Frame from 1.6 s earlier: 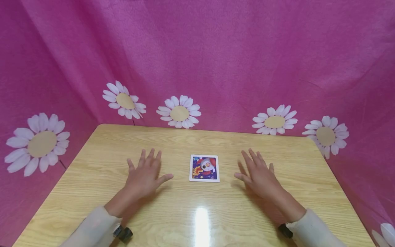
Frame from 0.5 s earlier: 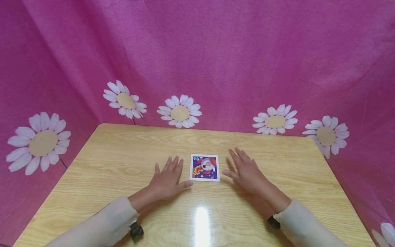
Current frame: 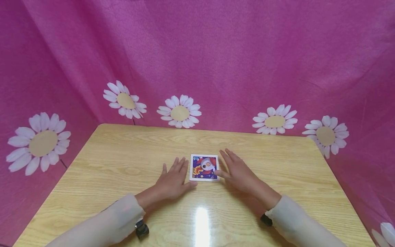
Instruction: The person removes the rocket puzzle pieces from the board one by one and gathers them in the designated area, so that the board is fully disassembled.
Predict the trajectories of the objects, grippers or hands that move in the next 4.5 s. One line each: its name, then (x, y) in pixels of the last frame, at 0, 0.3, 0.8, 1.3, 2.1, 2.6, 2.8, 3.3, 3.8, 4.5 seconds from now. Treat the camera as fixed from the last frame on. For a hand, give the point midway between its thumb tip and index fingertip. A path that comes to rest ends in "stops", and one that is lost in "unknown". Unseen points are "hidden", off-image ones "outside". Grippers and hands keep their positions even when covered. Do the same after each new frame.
right hand: (219, 159) (214, 159) (207, 158) (203, 156) stops

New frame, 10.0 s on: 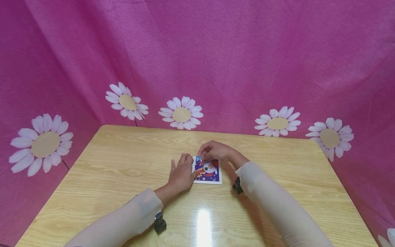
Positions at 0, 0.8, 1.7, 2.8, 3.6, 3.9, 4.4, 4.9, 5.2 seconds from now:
blue and red corner puzzle piece: (199, 159) (204, 159) (227, 159) (237, 159) stops
right hand: (203, 156) (208, 155) (230, 156) (239, 156) (240, 156) (240, 156) (237, 154) (226, 155) (222, 154)

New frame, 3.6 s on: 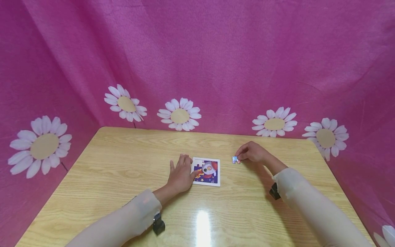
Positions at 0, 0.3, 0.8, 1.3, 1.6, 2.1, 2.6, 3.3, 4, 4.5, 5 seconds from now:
right hand: (238, 156) (238, 156) (235, 154) (224, 155) (220, 155) (212, 158) (209, 159) stops

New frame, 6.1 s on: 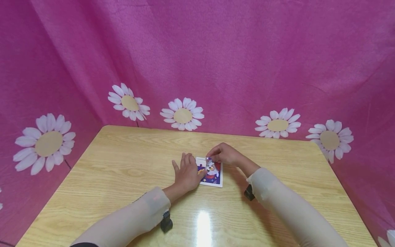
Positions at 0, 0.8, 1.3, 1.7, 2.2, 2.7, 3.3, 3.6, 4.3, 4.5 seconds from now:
purple and white edge puzzle piece: (209, 162) (213, 161) (221, 160) (230, 160) (241, 160) (249, 162) (253, 162) stops
right hand: (211, 157) (216, 154) (224, 154) (232, 154) (243, 154) (250, 155) (255, 156) stops

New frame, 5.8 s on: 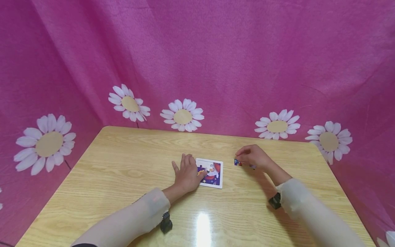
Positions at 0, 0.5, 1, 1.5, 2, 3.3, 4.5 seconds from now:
left hand: (202, 162) (202, 162) (202, 162) (202, 163) (208, 163) (210, 165) unknown
right hand: (237, 155) (228, 157) (220, 161) stops

